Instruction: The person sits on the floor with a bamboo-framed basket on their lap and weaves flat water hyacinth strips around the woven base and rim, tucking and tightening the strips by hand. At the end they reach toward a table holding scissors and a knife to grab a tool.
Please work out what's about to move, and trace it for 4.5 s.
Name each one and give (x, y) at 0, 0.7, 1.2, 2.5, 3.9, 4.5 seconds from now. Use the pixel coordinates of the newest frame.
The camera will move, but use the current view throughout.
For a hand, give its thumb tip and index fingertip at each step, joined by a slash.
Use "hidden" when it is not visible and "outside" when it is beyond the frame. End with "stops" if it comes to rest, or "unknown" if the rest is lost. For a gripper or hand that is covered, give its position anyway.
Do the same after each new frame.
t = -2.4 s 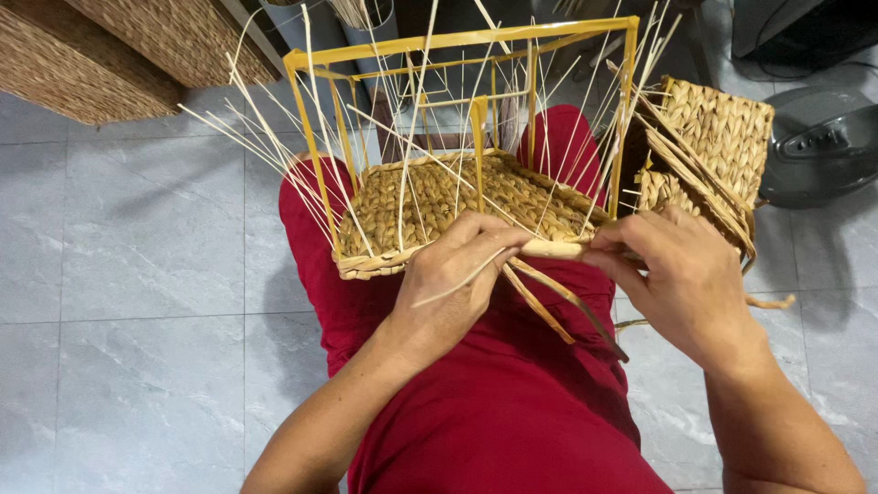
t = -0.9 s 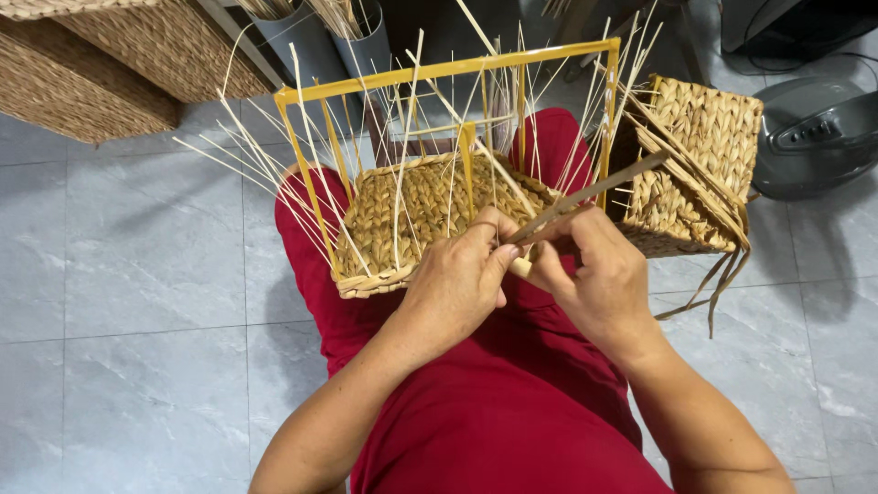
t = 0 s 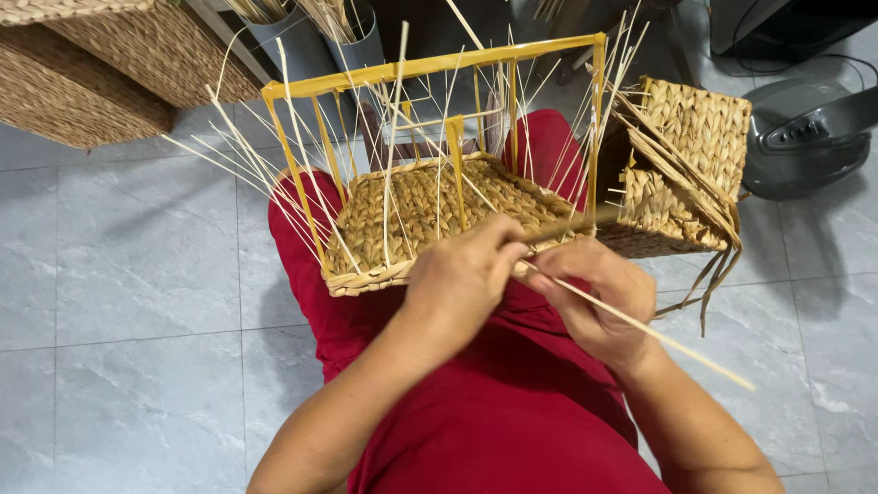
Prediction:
long water hyacinth strip: hidden hidden (672, 161) (621, 263) (653, 281) (693, 249)
pale tapered water hyacinth strip: (535, 272) (550, 283) (584, 302) (594, 306) (560, 278) (563, 285)
short dark water hyacinth strip: (569, 226) (545, 250) (578, 253) (555, 246) (601, 243) (595, 259)
left hand: (524, 245)/(517, 242) (510, 244)/(519, 234) (496, 251)/(481, 199) (510, 265)/(510, 251) (515, 264)/(511, 246) (506, 268)/(518, 258)
right hand: (535, 276)/(548, 269) (542, 264)/(557, 257) (660, 161)/(665, 153) (592, 268)/(591, 244) (591, 288)/(594, 271) (527, 266)/(515, 227)

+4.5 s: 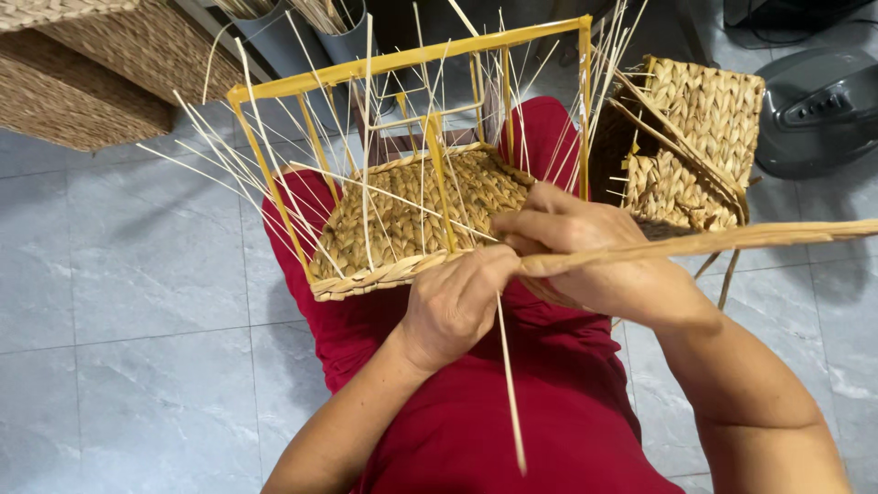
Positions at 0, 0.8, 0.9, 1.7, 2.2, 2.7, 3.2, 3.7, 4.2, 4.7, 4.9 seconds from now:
long water hyacinth strip: (693, 244) (678, 113) (657, 201) (619, 229) (609, 250) (679, 222) (688, 307) (639, 353) (639, 343) (641, 338) (646, 337)
pale tapered water hyacinth strip: (557, 283) (561, 293) (565, 301) (563, 305) hidden hidden hidden hidden hidden hidden hidden
short dark water hyacinth strip: (590, 256) (582, 277) (586, 282) (575, 275) (568, 227) (563, 189) hidden hidden hidden hidden hidden
left hand: (499, 267)/(510, 257) (515, 231)/(508, 225) (524, 246)/(518, 241) (520, 259)/(501, 219) (550, 261)/(556, 233) (533, 236)/(530, 221) (536, 249)/(541, 230) (551, 224)/(546, 223) (561, 228)/(564, 222) (556, 255)/(537, 211) (560, 222)/(551, 214)
right hand: (522, 263)/(508, 223) (658, 275)/(663, 269) (652, 268)/(655, 260) (592, 251)/(616, 241) (588, 268)/(582, 250) (584, 248)/(581, 227) (583, 227)/(583, 216) (618, 267)/(608, 257) (583, 250)/(585, 227) (578, 233)/(590, 221) (603, 256)/(616, 237)

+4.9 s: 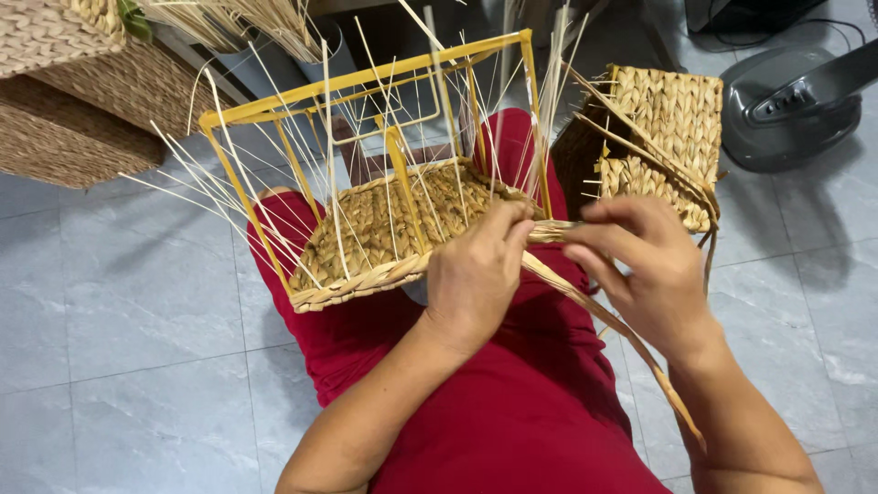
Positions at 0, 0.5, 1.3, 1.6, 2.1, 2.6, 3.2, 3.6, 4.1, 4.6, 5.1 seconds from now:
long water hyacinth strip: (620, 329) (583, 264) (592, 268) (593, 264) (599, 284) (623, 256) (592, 221) (525, 97) (521, 109) (479, 152) (421, 334)
left hand: (531, 224)/(522, 217) (560, 246)/(543, 228) (533, 209)/(528, 208) (520, 212)/(510, 188) (561, 249)/(568, 209) (548, 216)/(548, 213) (539, 217)/(525, 188) (531, 183)/(509, 172) (531, 196)/(503, 164) (510, 193)/(512, 209) (365, 371)/(383, 387)
right hand: (573, 254)/(584, 234) (598, 221)/(600, 209) (551, 189)/(539, 158) (584, 196)/(602, 191) (610, 267)/(619, 252) (578, 241)/(571, 216) (552, 206)/(558, 191) (550, 232)/(572, 170) (547, 230)/(563, 184) (548, 228)/(560, 195) (556, 238)/(562, 196)

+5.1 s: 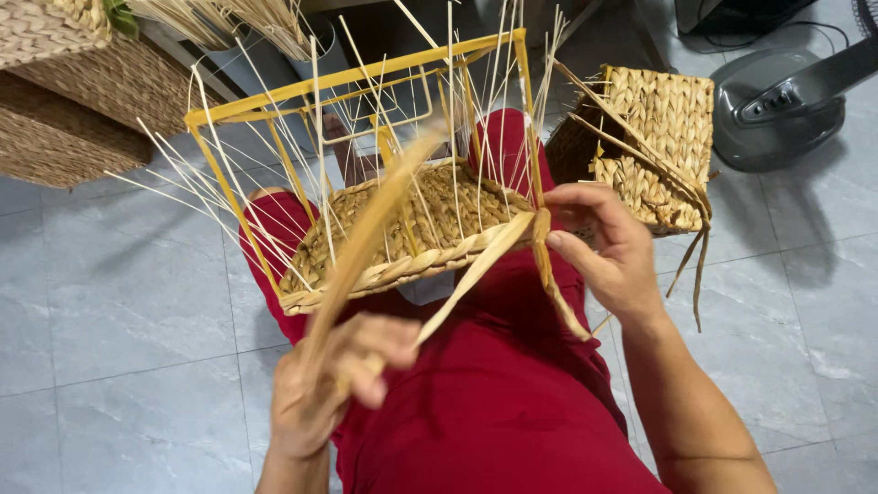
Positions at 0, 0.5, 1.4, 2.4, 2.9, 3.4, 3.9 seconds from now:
partly woven basket with yellow frame: (384, 188) (394, 195) (393, 195) (389, 201) (393, 198) (398, 198) (412, 188)
long water hyacinth strip: (418, 336) (493, 378) (477, 364) (452, 373) (475, 385) (468, 395) (481, 386)
left hand: (362, 374)/(381, 390) (426, 445)/(437, 471) outside/(499, 492) (501, 226)/(503, 227) (513, 244)/(514, 215) (441, 286)/(433, 265) (439, 255)/(435, 242)
right hand: (552, 238)/(558, 196) (553, 233)/(554, 184) (549, 226)/(555, 199) (534, 226)/(523, 202) (524, 218)/(520, 209) (519, 221)/(517, 214) (546, 192)/(537, 167)

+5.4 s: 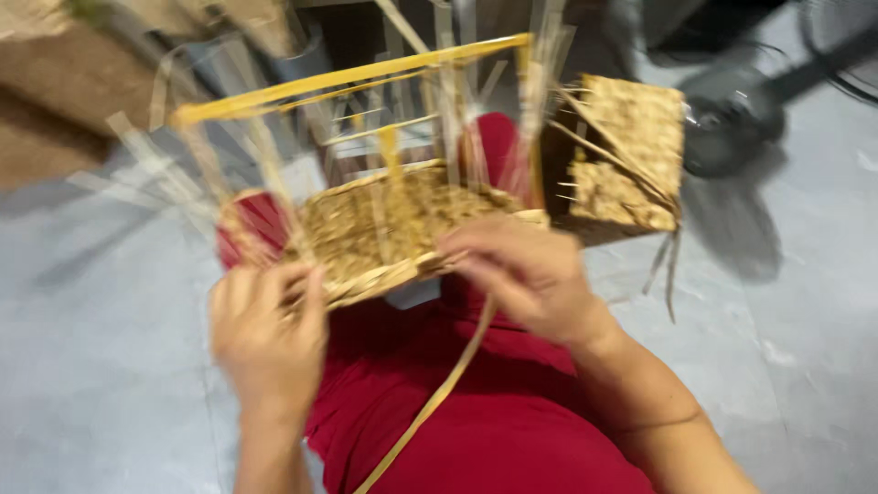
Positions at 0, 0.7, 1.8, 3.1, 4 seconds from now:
partly woven basket with yellow frame: (384, 185) (369, 189) (406, 181) (387, 194) (391, 192)
long water hyacinth strip: (442, 391) (442, 391) (442, 391) (470, 375) (465, 264)
long water hyacinth strip: hidden (611, 139) (222, 396) (366, 328) (444, 249)
left hand: (319, 277)/(304, 276) (345, 302)/(336, 284) outside (514, 235)/(501, 224) (453, 281)/(455, 258)
right hand: (479, 260)/(466, 242) (639, 153)/(645, 150) (590, 266)/(572, 258) (543, 247)/(547, 241) (524, 233)/(514, 201)

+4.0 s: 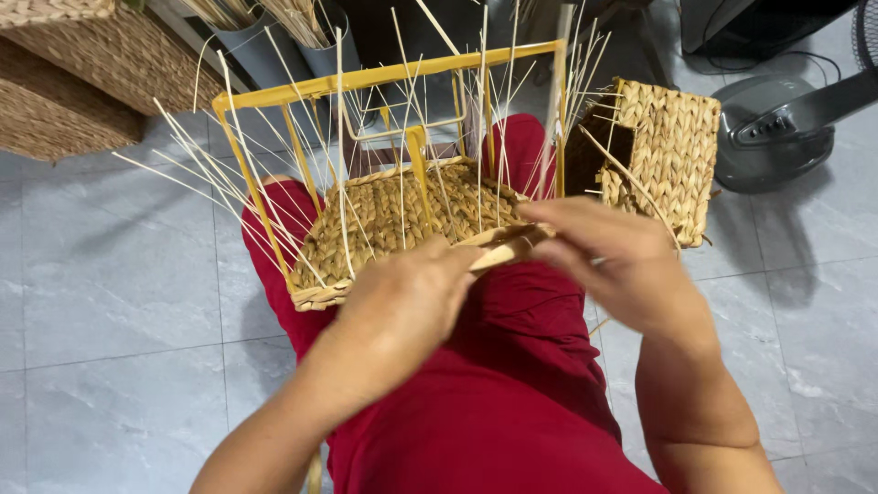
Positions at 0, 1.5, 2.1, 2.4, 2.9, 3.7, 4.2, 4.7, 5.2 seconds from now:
partly woven basket with yellow frame: (412, 187) (416, 188) (418, 188) (419, 189) (425, 193) (424, 193) (424, 194) (425, 189) (432, 191)
long water hyacinth strip: (480, 263) (453, 324) (336, 339) (277, 298) (307, 216) (243, 332) (328, 350) (442, 258) (358, 219)
long water hyacinth strip: (460, 247) (366, 280) (323, 291) (281, 344) (292, 329) (330, 364) (321, 379) hidden hidden
left hand: (467, 280)/(470, 257) (426, 282)/(419, 265) (456, 272)/(457, 263) (438, 270)/(439, 240) (496, 241)/(494, 233) (467, 269)/(437, 219) (462, 303)/(459, 250) (423, 272)/(437, 246) (454, 236)/(446, 253)
right hand: (542, 237)/(534, 204) (513, 221)/(515, 212) (514, 242)/(507, 212) (490, 250)/(490, 228) (507, 235)/(511, 221) (486, 246)/(481, 231) (490, 234)/(492, 224) (472, 266)/(464, 234) (484, 239)/(484, 221)

